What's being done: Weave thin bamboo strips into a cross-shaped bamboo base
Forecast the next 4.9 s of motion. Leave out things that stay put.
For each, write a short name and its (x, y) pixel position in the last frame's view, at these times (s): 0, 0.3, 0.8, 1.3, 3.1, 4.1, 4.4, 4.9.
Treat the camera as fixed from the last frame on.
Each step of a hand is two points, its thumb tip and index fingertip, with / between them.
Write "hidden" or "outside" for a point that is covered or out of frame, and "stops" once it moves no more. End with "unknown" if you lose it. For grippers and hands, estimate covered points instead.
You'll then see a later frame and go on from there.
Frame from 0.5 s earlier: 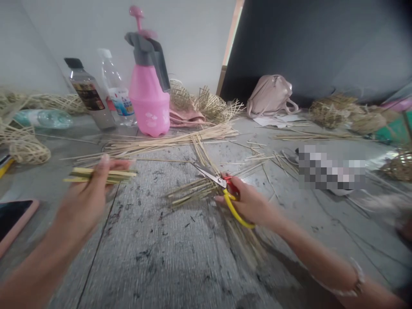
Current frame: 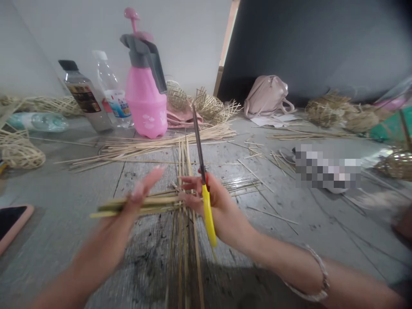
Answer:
red and yellow scissors: (205, 185) (188, 206) (270, 192) hidden (254, 162) (250, 159) stops
cross-shaped woven bamboo base: (185, 196) (185, 196) (185, 196) (189, 197) (166, 202) (165, 205) stops
bunch of short bamboo strip ends: hidden (151, 214) (254, 184) hidden (281, 184) stops
right hand: (176, 201)/(188, 190) (157, 239)/(178, 211) (247, 195)/(258, 198) unknown

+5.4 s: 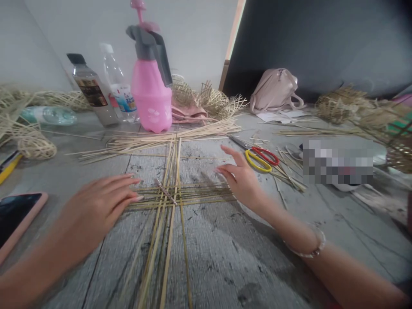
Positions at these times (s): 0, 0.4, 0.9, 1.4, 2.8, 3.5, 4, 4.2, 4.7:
cross-shaped woven bamboo base: (169, 197) (169, 197) (197, 201) (198, 198) (203, 203) (206, 208) stops
silver metal clip: (166, 192) (166, 192) (188, 200) (190, 201) (200, 215) stops
left hand: (137, 201)/(140, 198) (157, 226)/(161, 191) (188, 260)/(193, 220) (174, 181)/(176, 179) (189, 193)/(202, 186) (189, 203)/(202, 188) (183, 194)/(193, 190) (183, 192)/(191, 189) (181, 191)/(200, 185)
right hand: (220, 169)/(211, 170) (181, 237)/(178, 198) (212, 201)/(190, 191) (216, 191)/(214, 187) (219, 191)/(221, 187) (219, 185)/(212, 176) (199, 223)/(192, 184) (210, 194)/(200, 179) (219, 186)/(219, 189)

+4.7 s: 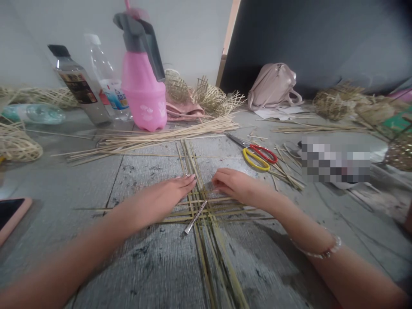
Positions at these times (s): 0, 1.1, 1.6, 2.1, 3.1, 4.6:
left hand: (176, 192)/(196, 185) (214, 221)/(209, 189) (213, 223)/(209, 193) (212, 222)/(210, 193) (187, 201)/(198, 187) (182, 197)/(194, 188)
right hand: (216, 186)/(215, 189) (242, 188)/(238, 184) (239, 187)/(242, 183) (234, 187)/(239, 181) (213, 202)/(197, 182) (216, 192)/(195, 187)

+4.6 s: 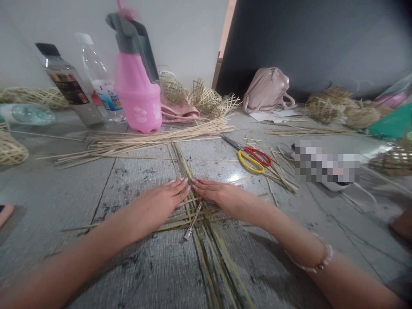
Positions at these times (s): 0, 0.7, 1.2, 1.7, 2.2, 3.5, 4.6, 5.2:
silver metal clip: (193, 221) (193, 221) (193, 221) (200, 203) (199, 204) hidden (212, 158) (212, 158)
left hand: (176, 201)/(188, 191) (175, 198)/(190, 192) (182, 209)/(190, 191) (181, 209)/(189, 195) (180, 206)/(199, 197) (176, 206)/(198, 197) (171, 203)/(188, 194) (181, 203)/(192, 194)
right hand: (211, 195)/(190, 190) (207, 197)/(189, 191) (208, 205)/(191, 188) (176, 247)/(187, 229) (185, 228)/(190, 233) unknown

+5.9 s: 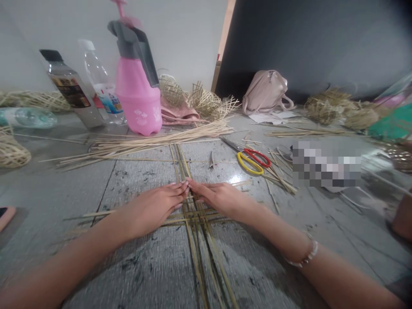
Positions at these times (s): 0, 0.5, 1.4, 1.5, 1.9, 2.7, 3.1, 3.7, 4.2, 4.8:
cross-shaped woven bamboo base: (193, 209) (194, 209) (194, 206) (193, 206) (193, 206) (187, 205) stops
left hand: (180, 204)/(190, 198) (174, 204)/(190, 197) (180, 199)/(190, 186) (181, 198)/(189, 185) (185, 198)/(191, 181) (198, 213)/(193, 180) (198, 213)/(198, 184) stops
right hand: (200, 200)/(185, 181) (202, 198)/(183, 182) (202, 194)/(188, 185) (202, 193)/(188, 185) (203, 191)/(191, 186) (215, 187)/(210, 187) (215, 189)/(211, 194) (215, 199)/(215, 193) (213, 200)/(221, 188) (219, 192)/(227, 184)

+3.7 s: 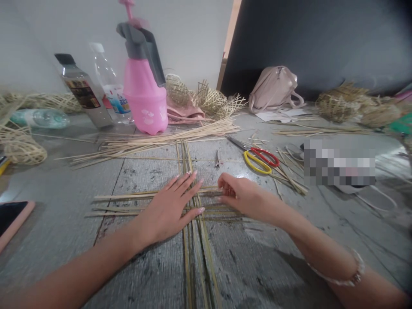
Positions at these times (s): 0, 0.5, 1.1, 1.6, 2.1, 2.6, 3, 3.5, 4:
left hand: (205, 211)/(203, 182) (204, 209)/(203, 183) (204, 210)/(203, 183) (205, 210)/(203, 183) (204, 210)/(202, 182) (204, 209)/(202, 182) (204, 209)/(201, 182) (204, 209)/(202, 183) (200, 208)/(191, 172)
right hand: (222, 198)/(222, 192) (220, 199)/(228, 187) (226, 191)/(234, 183) (224, 192)/(230, 190) (220, 191)/(216, 180) (224, 193)/(210, 172) (231, 189)/(218, 171) (230, 190)/(219, 168) (209, 188)/(202, 170)

